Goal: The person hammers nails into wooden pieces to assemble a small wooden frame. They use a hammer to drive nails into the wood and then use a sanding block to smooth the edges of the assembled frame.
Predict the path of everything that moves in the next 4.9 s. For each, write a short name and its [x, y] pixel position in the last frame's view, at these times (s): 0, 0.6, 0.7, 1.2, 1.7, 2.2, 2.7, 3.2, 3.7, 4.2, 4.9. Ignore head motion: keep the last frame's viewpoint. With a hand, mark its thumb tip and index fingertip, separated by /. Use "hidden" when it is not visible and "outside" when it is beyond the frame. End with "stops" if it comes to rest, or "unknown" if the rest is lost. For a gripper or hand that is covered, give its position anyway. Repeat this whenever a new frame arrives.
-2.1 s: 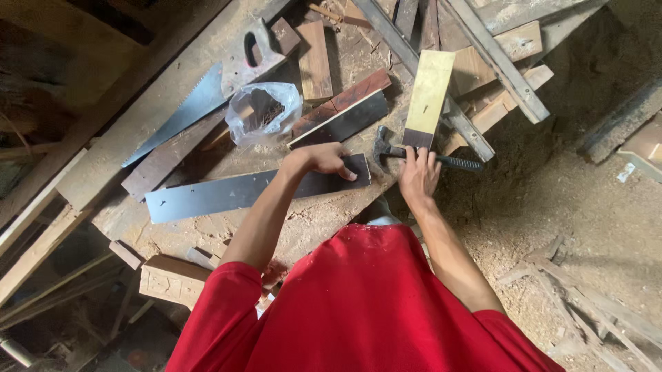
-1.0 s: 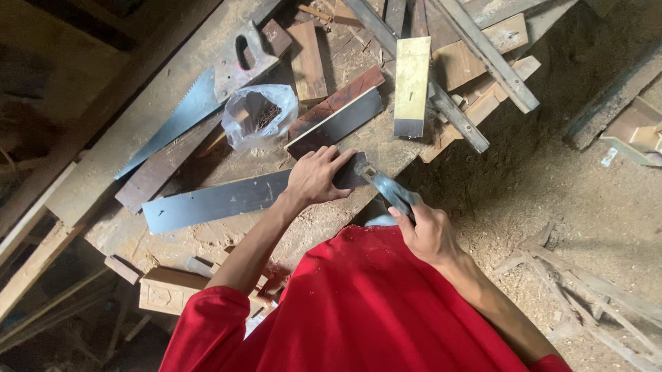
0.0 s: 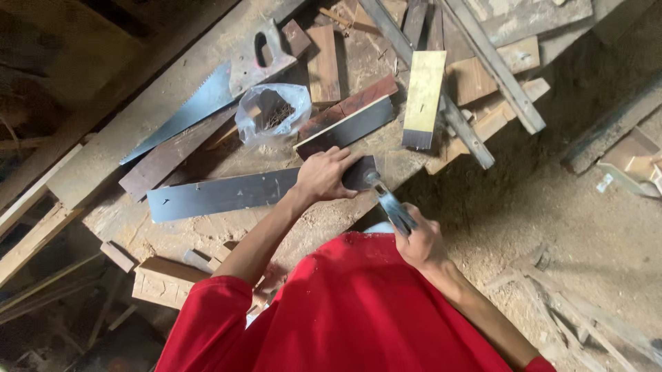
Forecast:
claw hammer with black grip: [400, 216] [422, 189] [423, 191] [405, 206] [394, 207] [410, 210] [400, 200] [409, 202] [397, 202] [399, 192] [401, 190]
left hand: [356, 197]/[359, 153] [360, 195]/[359, 151] [362, 204]/[360, 152] [363, 198]/[366, 155] [367, 194]/[367, 154] [366, 197]/[362, 157] [363, 193]/[359, 160] [364, 194]/[350, 154] [349, 188]/[353, 154] [347, 185]/[353, 154] [347, 180]/[350, 153]
right hand: [395, 214]/[395, 204] [411, 202]/[418, 189] [413, 201]/[420, 194] [400, 213]/[404, 210] [396, 221]/[399, 215] [401, 212]/[402, 207] [395, 207]/[402, 201] [404, 209]/[407, 203] [394, 211]/[399, 205] [399, 206]/[405, 202] [398, 201]/[405, 191]

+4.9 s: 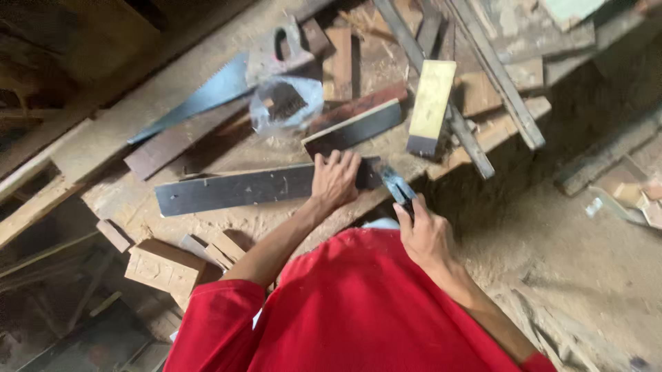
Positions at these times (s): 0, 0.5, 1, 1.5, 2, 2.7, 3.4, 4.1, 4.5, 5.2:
claw hammer with black grip: [403, 197] [402, 198] [406, 187] [402, 202] [401, 199] [422, 209] [413, 232] [413, 236] [411, 237] [423, 233]
wooden frame with long plywood sides: [268, 187] [271, 187] [269, 189] [268, 192] [270, 187] [274, 190] [290, 196] [276, 203] [275, 201] [277, 192]
left hand: [350, 184]/[355, 158] [350, 185]/[357, 158] [348, 188]/[356, 159] [347, 188]/[356, 158] [351, 191]/[354, 159] [357, 197]/[357, 158] [358, 207]/[363, 170] [358, 203]/[359, 192] [364, 197]/[356, 177] [316, 193]/[330, 174]
right hand: [400, 208]/[408, 199] [398, 210]/[403, 205] [405, 199]/[411, 196] [399, 207]/[408, 194] [402, 210]/[411, 196] [417, 217]/[425, 227] [398, 220]/[406, 232] [402, 223]/[406, 233] [402, 225]/[406, 233] [410, 224]/[414, 230]

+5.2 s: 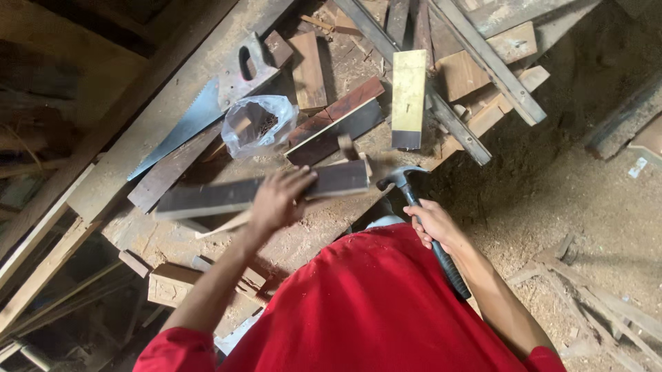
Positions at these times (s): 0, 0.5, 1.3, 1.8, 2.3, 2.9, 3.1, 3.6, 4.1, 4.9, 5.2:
claw hammer with black grip: [422, 217] [416, 203] [414, 198] [405, 174] [398, 174] [394, 191] [392, 194] [405, 191] [399, 180] [416, 186] [409, 179]
wooden frame with long plywood sides: [264, 199] [275, 192] [286, 211] [285, 205] [286, 203] [285, 205] [285, 203] [288, 206] [285, 202] stops
left hand: [304, 194]/[314, 173] [313, 161]/[312, 157] [343, 181]/[331, 171] [336, 161]/[331, 157] stops
right hand: [407, 209]/[413, 215] [405, 205]/[413, 213] [409, 202]/[412, 208] [398, 180]/[406, 182] [393, 181]/[403, 181] [392, 185]/[397, 187] [380, 196]/[387, 187] [385, 188]/[393, 179] [388, 184]/[396, 179] [411, 190]/[410, 178] [405, 183]/[403, 194]

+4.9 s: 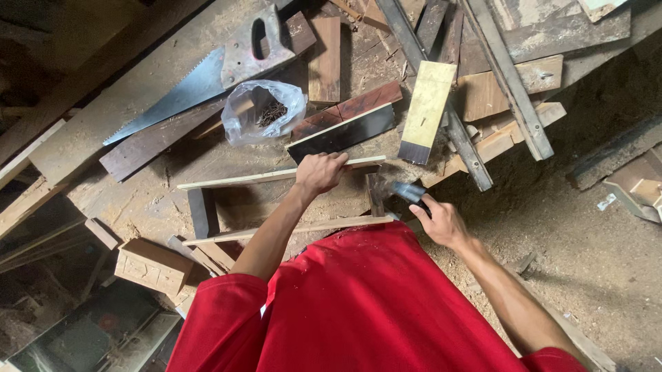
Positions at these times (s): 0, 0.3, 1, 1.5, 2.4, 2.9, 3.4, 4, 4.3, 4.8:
claw hammer with black grip: [421, 203] [418, 197] [389, 212] [375, 211] [379, 215] [385, 212] [400, 211] [390, 200] [385, 208] [358, 202]
right hand: [416, 207]/[416, 193] [413, 201]/[408, 211] [390, 203]/[386, 204] [385, 202]/[374, 205] [391, 198]/[380, 204] [399, 199]/[386, 205] [397, 202]/[399, 200] [376, 201]/[406, 184] [371, 206]/[397, 189] [346, 198]/[378, 195]

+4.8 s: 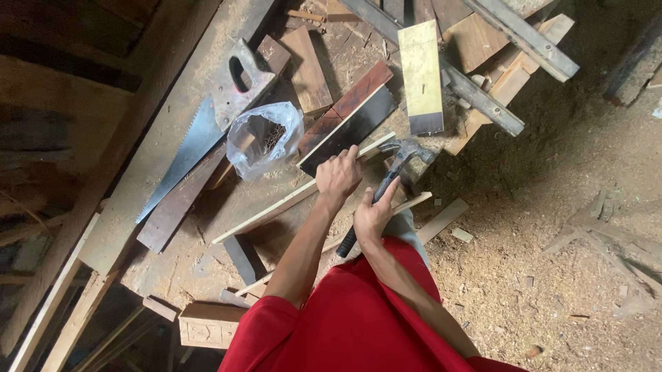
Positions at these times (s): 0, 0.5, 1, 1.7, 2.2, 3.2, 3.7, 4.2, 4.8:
claw hammer with black grip: [383, 189] [379, 190] [392, 191] [414, 198] [415, 191] [402, 191] [421, 183] [425, 163] [431, 157]
left hand: [359, 161]/[353, 156] [358, 160]/[351, 157] [358, 159]/[351, 156] [363, 154]/[356, 152] [364, 155]/[359, 148] [358, 159]/[360, 151] [366, 154]/[355, 151] stops
right hand: [370, 189]/[401, 176] [367, 191]/[397, 177] [386, 186]/[393, 171] [421, 186]/[408, 186] [427, 181]/[411, 184] [398, 192]/[389, 193] [415, 189]/[415, 191] [425, 165]/[421, 152] [430, 165]/[422, 146]

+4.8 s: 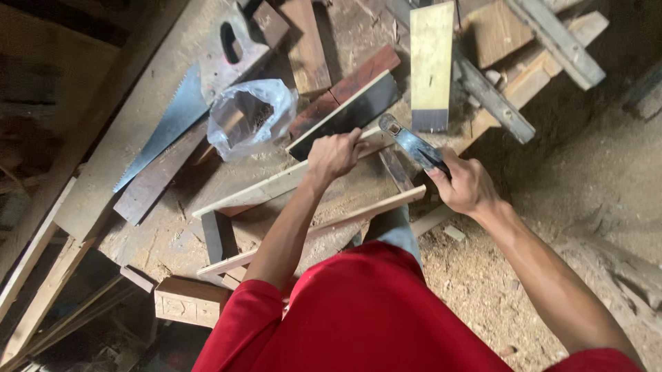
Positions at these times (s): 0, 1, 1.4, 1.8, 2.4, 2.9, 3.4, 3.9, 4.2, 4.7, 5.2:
claw hammer with black grip: [430, 160] [428, 177] [430, 185] [420, 188] [435, 154] [428, 159] [426, 159] [431, 175] [417, 187] [426, 164] [432, 171]
left hand: [362, 148]/[353, 145] [356, 162]/[352, 142] [349, 167]/[351, 140] [351, 164]/[351, 146] [354, 162]/[349, 144] [359, 164]/[351, 145] [357, 164]/[352, 142] [358, 165]/[348, 144] [356, 164]/[350, 143] [362, 166]/[349, 147] [360, 140]/[352, 150]
right hand: [429, 169]/[422, 147] [420, 185]/[428, 175] [415, 183]/[435, 182] [415, 191]/[427, 184] [439, 162]/[437, 168] [435, 168]/[427, 175] [433, 170]/[428, 177] [432, 168]/[435, 171] [422, 176]/[431, 181] [437, 173]/[434, 178] [432, 177]/[426, 179]

